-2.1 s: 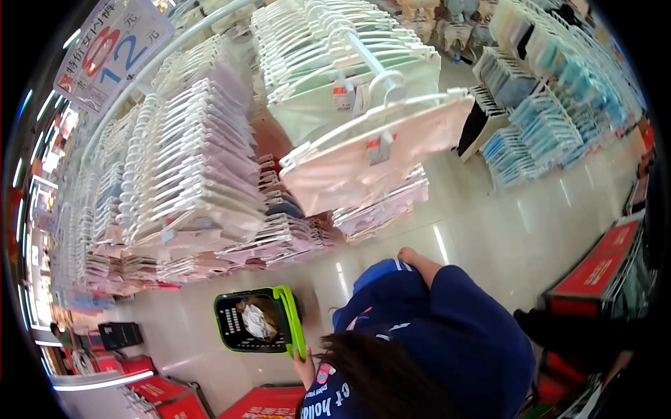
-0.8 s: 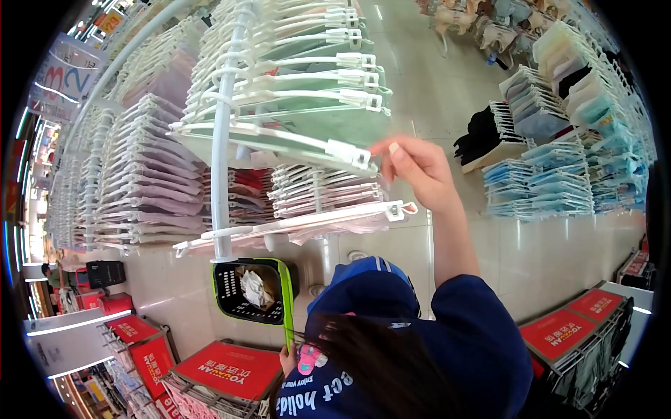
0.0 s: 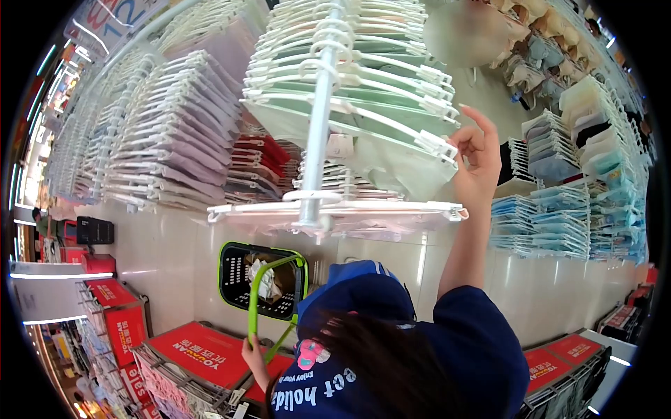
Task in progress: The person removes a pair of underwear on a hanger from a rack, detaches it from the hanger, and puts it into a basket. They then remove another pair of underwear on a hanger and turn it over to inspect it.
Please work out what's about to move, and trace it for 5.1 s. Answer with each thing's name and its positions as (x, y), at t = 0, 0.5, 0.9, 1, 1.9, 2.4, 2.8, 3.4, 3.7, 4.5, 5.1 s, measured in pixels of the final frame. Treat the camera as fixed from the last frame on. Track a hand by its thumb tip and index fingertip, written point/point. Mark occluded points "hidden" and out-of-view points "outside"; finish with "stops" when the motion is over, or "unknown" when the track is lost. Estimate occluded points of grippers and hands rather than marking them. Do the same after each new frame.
mint green underwear: (377, 108) hidden hidden hidden (388, 111) (490, 178) (573, 188) (210, 356) (223, 384) (214, 362) (216, 356)
white plastic clip hanger: (351, 82) hidden hidden hidden (356, 70) (514, 131) (638, 178) hidden (143, 347) (162, 322) (165, 310)
black and green shopping basket: (262, 281) (254, 286) (250, 285) (249, 285) (262, 283) stops
left hand: (253, 337)/(256, 342) (212, 311)/(200, 311) (207, 302)/(194, 301) (206, 302)/(193, 300) (270, 328)/(265, 323) (279, 318)/(276, 315) (276, 290)/(278, 289) (167, 310)/(174, 290) (172, 354)/(184, 336) unknown
right hand: (442, 140)/(457, 114) (437, 144)/(435, 124) (422, 136)/(418, 113) (427, 133)/(422, 108) (442, 103)/(447, 100) (571, 182)/(566, 184) (635, 280)/(634, 263) unknown

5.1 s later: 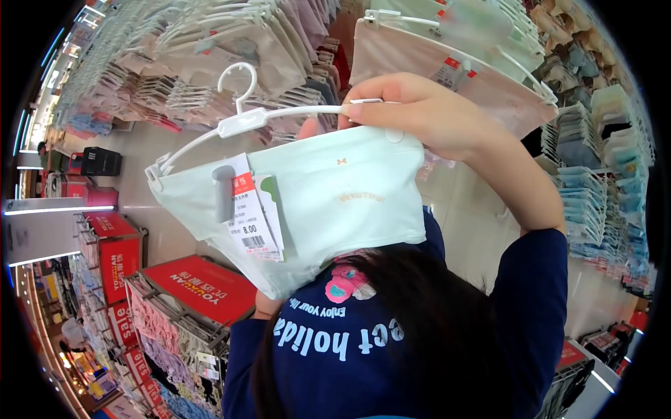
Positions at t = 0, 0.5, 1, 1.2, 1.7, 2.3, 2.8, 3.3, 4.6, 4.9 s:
mint green underwear: (299, 204) (308, 194) (279, 163) (279, 156) (266, 103) (270, 135) (263, 185) (234, 145) (289, 123) (263, 168)
white plastic clip hanger: (243, 122) (234, 108) (276, 59) (276, 55) (262, 15) (243, 23) (254, 138) (311, 74) (361, 62) (284, 81)
right hand: (350, 111)/(348, 132) (376, 99)/(368, 124) (400, 59)/(392, 77) (391, 54)/(384, 73) (404, 20)/(391, 39) (373, 19)/(361, 39) (329, 144)/(326, 151) (365, 128)/(354, 130) (369, 133)/(355, 128) (372, 90)/(360, 98)

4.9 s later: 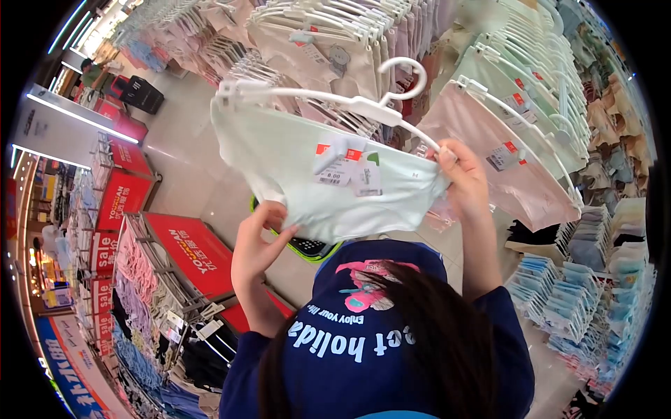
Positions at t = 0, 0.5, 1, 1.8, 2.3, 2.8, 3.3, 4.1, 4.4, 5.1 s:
mint green underwear: (325, 178) (326, 194) (326, 216) (298, 241) (324, 249) (272, 222) (304, 222) (255, 218) (245, 210) (304, 191)
white plastic clip hanger: (374, 111) (340, 146) (348, 192) (392, 176) (450, 197) (374, 178) (316, 198) (307, 187) (328, 171) (351, 204)
left hand: (293, 230)/(284, 215) (217, 205)/(212, 183) (311, 211)/(311, 208) (242, 222)/(260, 219) (312, 228)/(322, 203) (233, 201)/(243, 193) (305, 208)/(297, 201) (218, 194)/(244, 192) (195, 193)/(216, 189) (261, 184)/(275, 180)
right hand: (444, 152)/(431, 154) (434, 149)/(423, 155) (356, 182)/(348, 160) (442, 175)/(407, 164) (608, 206)/(578, 225) (526, 193)/(556, 166) (314, 204)/(313, 195) (295, 211)/(299, 174) (301, 199)/(315, 152) (313, 226)/(338, 206)

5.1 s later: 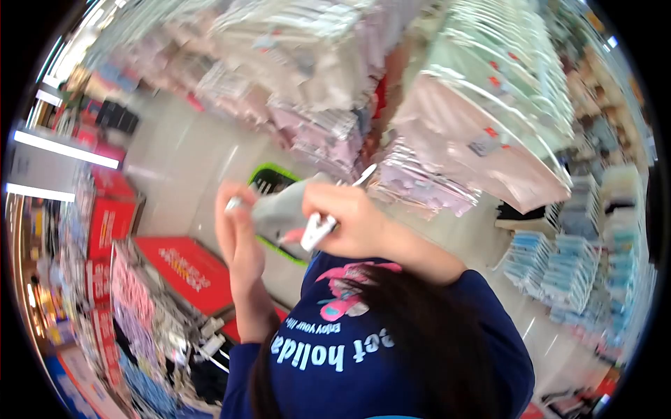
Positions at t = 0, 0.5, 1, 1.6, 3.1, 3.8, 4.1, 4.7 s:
mint green underwear: (281, 207) (292, 214) (338, 193) (318, 213) (330, 250) (309, 242) (302, 230) (309, 221)
white plastic clip hanger: (330, 215) (550, 251) (642, 205) (577, 102) (546, 64) (532, 60) (529, 66) (529, 66)
left hand: (235, 207)/(251, 199) (253, 174)/(263, 184) (279, 161)/(285, 172) (261, 200)/(269, 206) (286, 231)/(294, 238) (262, 223)/(271, 230) (257, 212)/(264, 219) (262, 199)/(268, 207)
right hand: (295, 242)/(318, 218) (592, 296)/(568, 273) (642, 267)/(638, 254) (614, 129)/(604, 129) (592, 97)/(580, 99) (582, 116)/(579, 103) (582, 127)/(589, 117) (566, 124)/(565, 115)

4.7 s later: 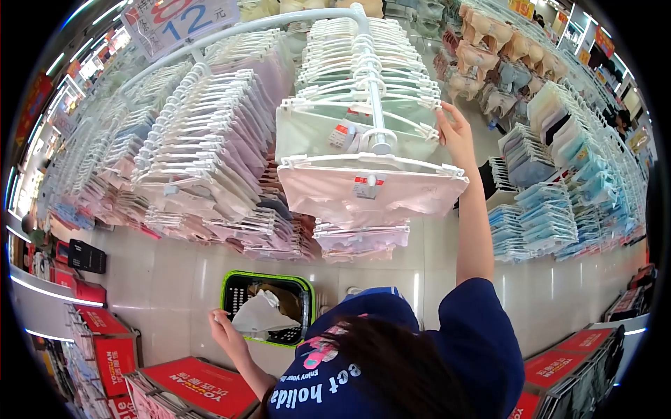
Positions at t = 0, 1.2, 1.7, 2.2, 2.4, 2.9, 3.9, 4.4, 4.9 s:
mint green underwear: (260, 315) (253, 316) (260, 293) (301, 271) (305, 266) (304, 272) (314, 264) (337, 249) (319, 248)
left hand: (217, 312)/(226, 316) (150, 344)/(125, 331) (194, 315)/(179, 292) (249, 315)/(268, 285) (248, 335)/(224, 317) (312, 369)/(289, 333) (323, 319)/(310, 296) (303, 380)/(264, 300) (316, 388)/(306, 322)
right hand: (437, 115)/(436, 105) (302, 253)/(272, 264) (282, 230)/(263, 245) (323, 213)/(304, 220) (314, 212)/(294, 226) (304, 219)/(286, 242) (323, 222)/(302, 240) (352, 201)/(328, 211) (327, 198)/(303, 211)

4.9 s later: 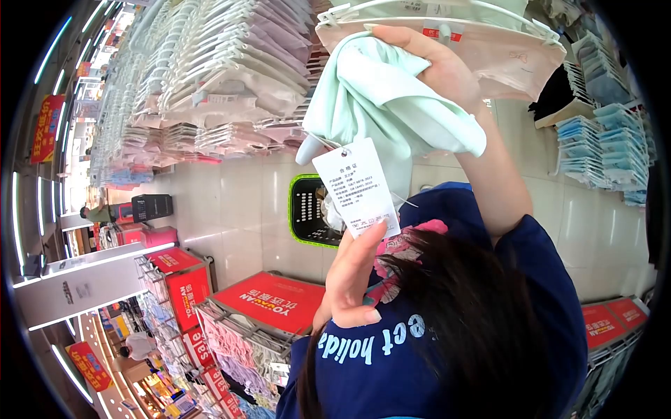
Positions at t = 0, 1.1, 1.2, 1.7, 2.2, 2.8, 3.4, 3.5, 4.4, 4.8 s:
mint green underwear: (383, 105) (394, 128) (396, 128) (400, 134) (398, 131) (384, 156) (359, 173) (360, 175) (365, 168) (370, 161)
left hand: (378, 323)/(369, 222) (360, 318)/(380, 245) (361, 319)/(381, 247) (365, 317)/(385, 254) (384, 298)/(395, 265) (373, 234)/(319, 220) (365, 235)/(371, 233) (367, 237)/(373, 237) (384, 226)/(363, 241) (360, 220)/(349, 225)
right hand: (384, 31)/(349, 49) (396, 46)/(361, 64) (397, 49)/(364, 67) (406, 57)/(371, 71) (394, 69)/(356, 76) (356, 128)/(343, 146) (358, 146)/(350, 157) (363, 148)/(354, 158) (369, 126)/(345, 125) (355, 123)/(336, 127)

